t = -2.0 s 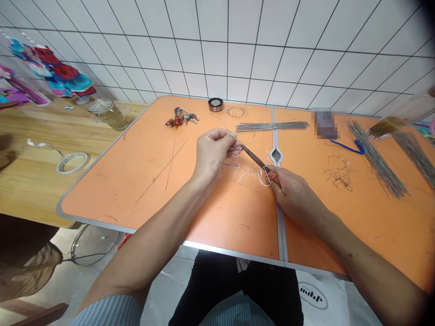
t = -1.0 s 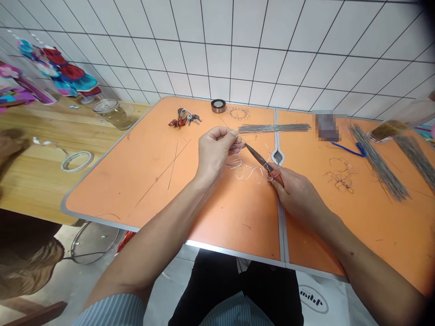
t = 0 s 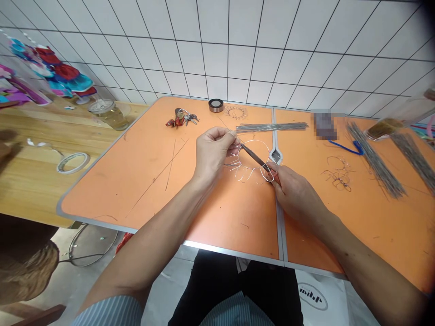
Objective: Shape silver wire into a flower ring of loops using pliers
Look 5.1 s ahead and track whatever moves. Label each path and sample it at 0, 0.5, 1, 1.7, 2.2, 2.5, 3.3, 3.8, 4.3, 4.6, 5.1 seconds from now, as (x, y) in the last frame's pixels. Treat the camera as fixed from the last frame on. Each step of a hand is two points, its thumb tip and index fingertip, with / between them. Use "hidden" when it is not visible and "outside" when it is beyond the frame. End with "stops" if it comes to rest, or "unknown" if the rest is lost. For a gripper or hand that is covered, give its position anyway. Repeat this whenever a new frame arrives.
looped silver wire ring: (251, 159) (252, 159) (252, 160) (251, 161) (252, 162) (251, 163) (252, 162) (250, 163) (242, 157) (256, 171) (258, 188)
red-handled long-nose pliers: (266, 168) (267, 167) (267, 167) (266, 167) (266, 168) (267, 169) (266, 168) (266, 170) (283, 158) (308, 161) (344, 185)
left hand: (239, 131)/(234, 138) (238, 131)/(233, 137) (237, 131)/(233, 138) (238, 132)/(233, 139) (236, 133)/(234, 139) (236, 133)/(235, 139) (236, 134)/(234, 139) (237, 134)/(234, 140) (232, 128)/(226, 133) (251, 141)/(245, 147) (268, 158)/(264, 163)
right hand: (271, 175)/(263, 174) (270, 174)/(264, 167) (273, 175)/(268, 162) (274, 174)/(268, 163) (272, 176)/(264, 172) (272, 176)/(264, 174) (272, 175)/(266, 174) (272, 176)/(265, 174) (291, 168)/(284, 164) (304, 163)/(310, 168) (274, 168)/(271, 166)

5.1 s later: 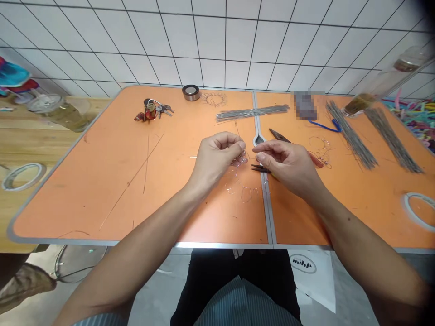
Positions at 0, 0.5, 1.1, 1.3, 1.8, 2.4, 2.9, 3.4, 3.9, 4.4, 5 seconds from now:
looped silver wire ring: (241, 177) (258, 195) (262, 194) (261, 192) (254, 189) (256, 192) (254, 194) (254, 194) (253, 196) (246, 194) (245, 194)
left hand: (248, 144)/(245, 151) (270, 167)/(263, 169) (271, 166)/(260, 172) (270, 165)/(260, 171) (260, 162)/(257, 168) (265, 164)/(265, 172) (268, 167)/(259, 171) (265, 162)/(262, 173) (268, 170)/(263, 176) (258, 166)/(255, 173) (259, 167)/(256, 174)
right hand: (256, 155)/(253, 153) (259, 145)/(263, 150) (261, 145)/(267, 149) (263, 146)/(267, 149) (260, 148)/(265, 151) (261, 152)/(262, 151) (259, 152)/(262, 151) (259, 152)/(262, 152) (258, 152)/(261, 153) (270, 153)/(256, 153) (266, 155)/(258, 162)

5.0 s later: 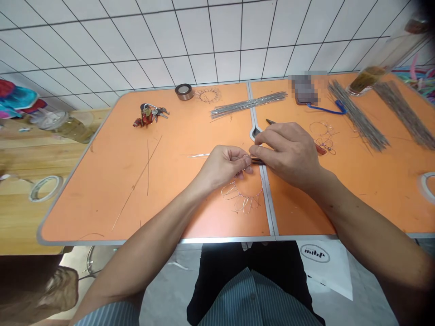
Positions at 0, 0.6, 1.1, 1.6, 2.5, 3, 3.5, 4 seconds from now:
looped silver wire ring: (243, 188) (242, 181) (242, 181) (244, 181) (245, 179) stops
left hand: (254, 159)/(252, 167) (251, 154)/(248, 162) (250, 153)/(247, 162) (252, 152)/(246, 160) (251, 151)/(248, 159) (256, 150)/(250, 159) (253, 150)/(249, 158) (251, 150)/(248, 157)
right hand: (261, 147)/(254, 155) (262, 145)/(255, 152) (262, 143)/(260, 145) (256, 152)/(255, 154) (246, 159)/(252, 155) (245, 159)/(252, 155) (242, 155)/(251, 154) (243, 153)/(249, 153)

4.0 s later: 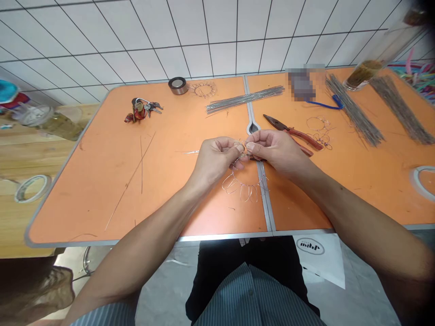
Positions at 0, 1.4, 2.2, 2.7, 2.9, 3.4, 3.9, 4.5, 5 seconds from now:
looped silver wire ring: (242, 174) (245, 173) (239, 173) (240, 173) (238, 169) (245, 171) (242, 176) (238, 172) (229, 159)
left hand: (248, 145)/(245, 152) (247, 142)/(241, 151) (246, 139)/(237, 149) (244, 139)/(235, 146) (243, 139)/(235, 146) (245, 140)/(236, 147) (246, 150)/(236, 152) (249, 144)/(244, 150) (230, 130)/(222, 138)
right hand: (240, 148)/(245, 149) (243, 143)/(248, 150) (243, 156)/(246, 157) (242, 155)/(244, 157) (240, 153)/(244, 155) (241, 154)/(243, 153) (239, 157)/(242, 158) (241, 156)/(247, 156) (284, 137)/(279, 137)

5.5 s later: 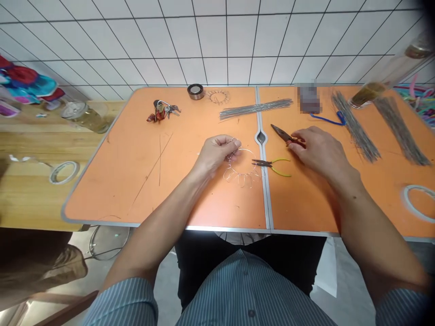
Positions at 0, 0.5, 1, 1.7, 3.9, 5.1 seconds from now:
looped silver wire ring: (241, 167) (242, 166) (241, 166) (241, 174) (241, 179) (241, 180)
small yellow-handled pliers: (271, 164) (274, 166) (281, 154) (272, 166) hidden (266, 168)
left hand: (248, 140)/(237, 146) (247, 140)/(237, 145) (245, 141)/(238, 145) (248, 153)/(242, 160) (252, 157)/(243, 163) (254, 157)/(243, 164)
right hand: (290, 145)/(289, 144) (277, 170)/(281, 167) (276, 159)/(284, 156) (260, 170)/(271, 175) unknown

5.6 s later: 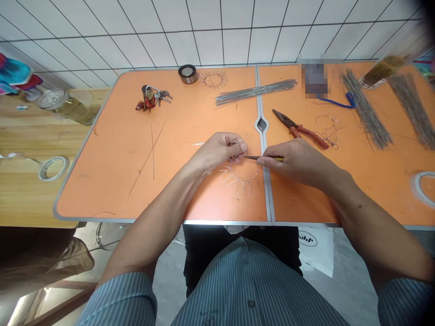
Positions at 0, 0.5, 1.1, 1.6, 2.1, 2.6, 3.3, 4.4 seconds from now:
looped silver wire ring: (240, 172) (241, 169) (242, 164) (243, 160) (245, 159) stops
left hand: (254, 147)/(242, 155) (252, 147)/(243, 156) (254, 136)/(241, 148) (255, 131)/(244, 144) (257, 133)/(247, 144) stops

